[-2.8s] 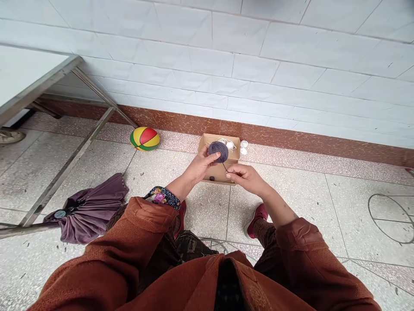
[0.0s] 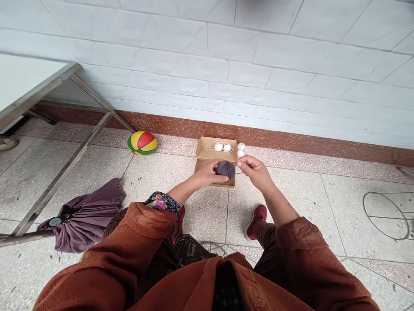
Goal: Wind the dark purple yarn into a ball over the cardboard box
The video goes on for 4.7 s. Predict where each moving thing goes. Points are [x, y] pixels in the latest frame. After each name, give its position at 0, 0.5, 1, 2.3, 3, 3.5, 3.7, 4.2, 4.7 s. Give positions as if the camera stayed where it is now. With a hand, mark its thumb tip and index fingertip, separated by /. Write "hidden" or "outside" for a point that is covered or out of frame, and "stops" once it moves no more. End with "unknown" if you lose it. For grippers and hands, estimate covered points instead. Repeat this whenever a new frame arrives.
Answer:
dark purple yarn ball: [225, 170] [233, 169] [218, 157] [210, 201] [207, 203] [210, 199] [215, 204] [205, 160] [221, 171]
left hand: [229, 179]/[229, 164] [226, 172]/[238, 160] [223, 161]/[222, 153] [214, 210]/[215, 191] [207, 210]/[210, 195] [215, 209]/[214, 188] [218, 212]/[221, 187] [208, 165]/[208, 155] [227, 178]/[225, 163]
right hand: [236, 164]/[235, 168] [235, 167]/[232, 169] [226, 181]/[224, 185] [215, 223]/[213, 221] [214, 218]/[216, 220] [211, 228]/[209, 227] [218, 190]/[217, 192] [218, 174]/[216, 175] [231, 179]/[228, 179]

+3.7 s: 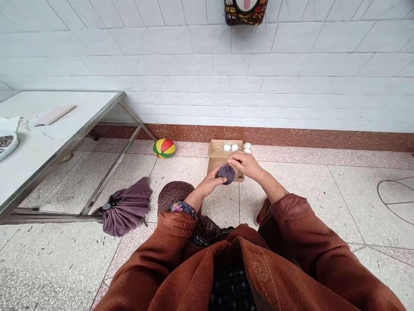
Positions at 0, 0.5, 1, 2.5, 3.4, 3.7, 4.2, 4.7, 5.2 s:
dark purple yarn ball: [226, 175] [216, 142] [228, 153] [233, 156] [223, 147] [232, 160] [230, 149] [227, 151] [233, 155]
left hand: [228, 179]/[229, 164] [218, 145]/[218, 140] [233, 157]/[231, 148] [235, 159]/[236, 153] [225, 148]/[224, 145] [235, 162]/[235, 155] [228, 151]/[231, 144] [230, 155]/[228, 147] [230, 158]/[236, 148]
right hand: [227, 160]/[226, 164] [226, 156]/[225, 158] [236, 152]/[234, 155] [239, 149]/[238, 153] [232, 162]/[233, 166] [237, 150]/[237, 155] [235, 156]/[235, 160] [233, 157]/[233, 161] [237, 152]/[236, 156]

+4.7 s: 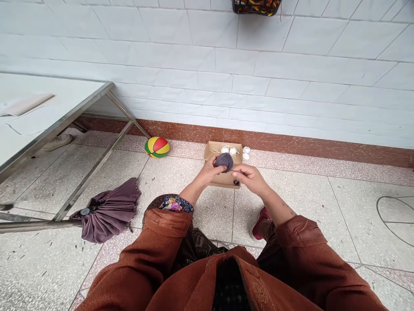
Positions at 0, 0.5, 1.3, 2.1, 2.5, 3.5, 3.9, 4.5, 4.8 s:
dark purple yarn ball: [224, 162] [231, 169] [226, 166] [220, 159] [229, 171] [222, 167] [233, 172] [220, 162] [227, 172]
left hand: [227, 168]/[226, 157] [227, 174]/[235, 161] [228, 173]/[228, 160] [222, 163]/[221, 154] [228, 176]/[231, 160] [225, 172]/[225, 163] [227, 176]/[235, 163] [223, 165]/[221, 160] [229, 176]/[231, 165]
right hand: [231, 173]/[230, 176] [235, 164]/[234, 168] [232, 169]/[233, 172] [225, 178]/[224, 181] [240, 160]/[239, 164] [228, 173]/[227, 176] [236, 164]/[234, 169] [225, 178]/[224, 180] [238, 160]/[238, 165]

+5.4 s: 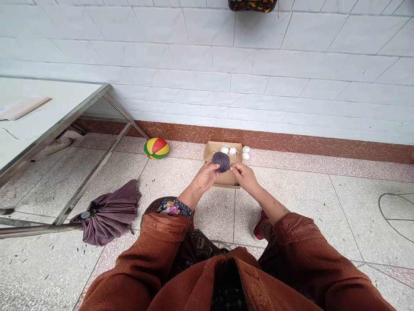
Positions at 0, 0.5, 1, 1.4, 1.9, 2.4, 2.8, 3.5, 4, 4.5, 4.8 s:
dark purple yarn ball: [221, 162] [226, 171] [226, 163] [219, 161] [231, 171] [229, 170] [225, 163] [233, 174] [220, 162] [232, 176] [227, 166]
left hand: [221, 164]/[222, 159] [229, 178]/[229, 164] [227, 171]/[229, 156] [226, 168]/[219, 155] [230, 181]/[235, 159] [225, 172]/[234, 161] [224, 169]/[225, 158] [232, 180]/[233, 166] [225, 167]/[219, 157] [234, 183]/[235, 166] [227, 171]/[230, 161]
right hand: [230, 168]/[229, 172] [240, 160]/[238, 163] [233, 165]/[235, 170] [225, 178]/[226, 181] [238, 158]/[239, 164] [233, 165]/[232, 169] [231, 170]/[229, 172] [236, 161]/[238, 165] [224, 177]/[226, 181] [238, 158]/[239, 164] [232, 167]/[232, 171]

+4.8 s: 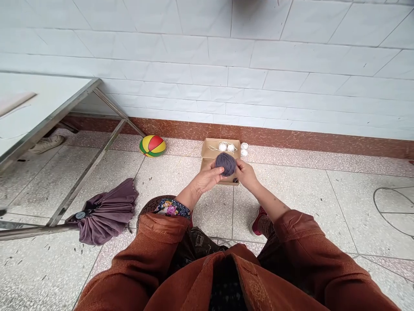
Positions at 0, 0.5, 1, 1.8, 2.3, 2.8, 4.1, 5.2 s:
dark purple yarn ball: [225, 164] [219, 165] [227, 169] [224, 170] [224, 164] [219, 166] [217, 157] [224, 171]
left hand: [225, 169]/[228, 159] [226, 169]/[221, 158] [227, 176]/[229, 156] [227, 176]/[226, 164] [222, 170]/[225, 158] [223, 174]/[222, 159] [218, 162]/[220, 152] [225, 178]/[227, 159]

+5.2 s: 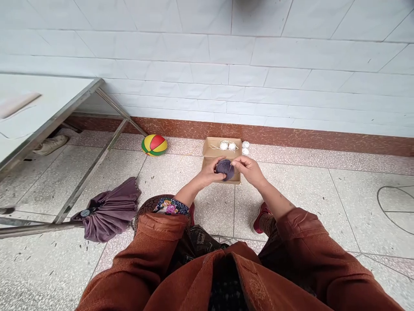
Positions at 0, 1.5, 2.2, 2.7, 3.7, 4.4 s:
dark purple yarn ball: [224, 169] [222, 164] [226, 165] [218, 160] [217, 159] [230, 171]
left hand: [226, 176]/[228, 158] [226, 173]/[224, 155] [222, 170]/[229, 152] [222, 164]/[218, 155] [219, 161]/[218, 154] [226, 174]/[233, 161]
right hand: [231, 163]/[232, 167] [227, 177]/[227, 181] [234, 163]/[233, 168] [222, 178]/[224, 181] [223, 176]/[221, 178] [234, 161]/[234, 167]

